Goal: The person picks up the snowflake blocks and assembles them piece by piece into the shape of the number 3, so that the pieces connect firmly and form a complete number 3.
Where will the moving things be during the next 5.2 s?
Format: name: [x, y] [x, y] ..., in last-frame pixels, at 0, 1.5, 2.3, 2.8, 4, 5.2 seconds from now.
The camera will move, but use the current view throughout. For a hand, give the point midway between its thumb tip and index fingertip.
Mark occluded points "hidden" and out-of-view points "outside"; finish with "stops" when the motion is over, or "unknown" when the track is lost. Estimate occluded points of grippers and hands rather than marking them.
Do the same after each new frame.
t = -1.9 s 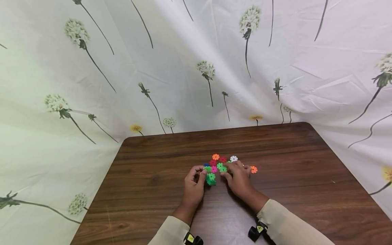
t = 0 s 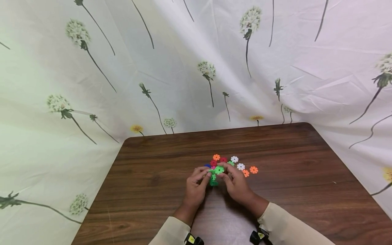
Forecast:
light green snowflake block: [235, 171] [235, 171] [235, 171] [235, 171] [235, 170] [229, 163]
right hand: [210, 170] [209, 170] [217, 163] [222, 165] [224, 170] [221, 167]

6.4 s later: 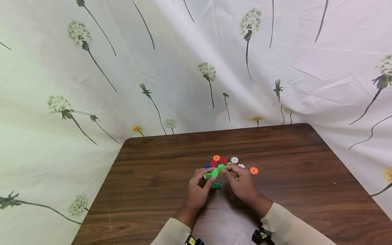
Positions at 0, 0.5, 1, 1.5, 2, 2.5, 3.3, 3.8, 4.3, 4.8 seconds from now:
left hand: [206, 172] [208, 174] [209, 175] [209, 174] [207, 172] [204, 169] [199, 167] stops
right hand: [214, 171] [212, 172] [212, 172] [212, 174] [213, 173] [212, 170] [220, 163] stops

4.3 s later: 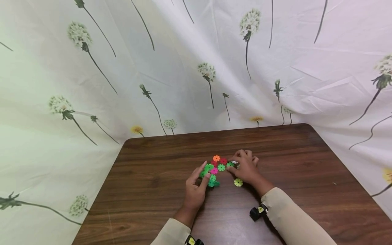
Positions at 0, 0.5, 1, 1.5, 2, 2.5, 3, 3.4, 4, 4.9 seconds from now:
light green snowflake block: [230, 165] [231, 165] [230, 166] [228, 160] [221, 162] [219, 163] [218, 163] [217, 164] [217, 166] [213, 165]
right hand: [219, 164] [220, 165] [220, 166] [217, 160] [212, 161] [209, 162] stops

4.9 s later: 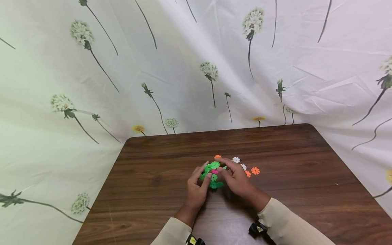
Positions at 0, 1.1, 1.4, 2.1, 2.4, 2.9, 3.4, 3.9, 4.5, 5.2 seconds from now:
light green snowflake block: [223, 167] [223, 167] [222, 168] [225, 170] [224, 172] [224, 169] [219, 164] [216, 165] [213, 168] [213, 171]
right hand: [209, 163] [212, 166] [214, 170] [216, 169] [216, 171] [215, 169] [211, 164] [208, 163] [206, 166] [206, 168]

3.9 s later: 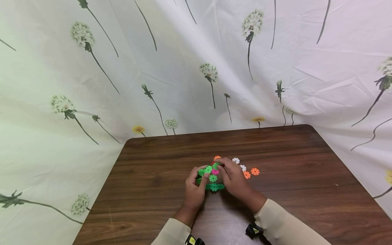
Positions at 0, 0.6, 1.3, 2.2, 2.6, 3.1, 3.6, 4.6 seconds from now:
light green snowflake block: [213, 178] [213, 178] [213, 178] [213, 178] [213, 178] [212, 178] [213, 178] [217, 169]
right hand: [208, 164] [206, 166] [206, 169] [209, 165] [206, 171] [203, 177] [203, 178] [205, 169]

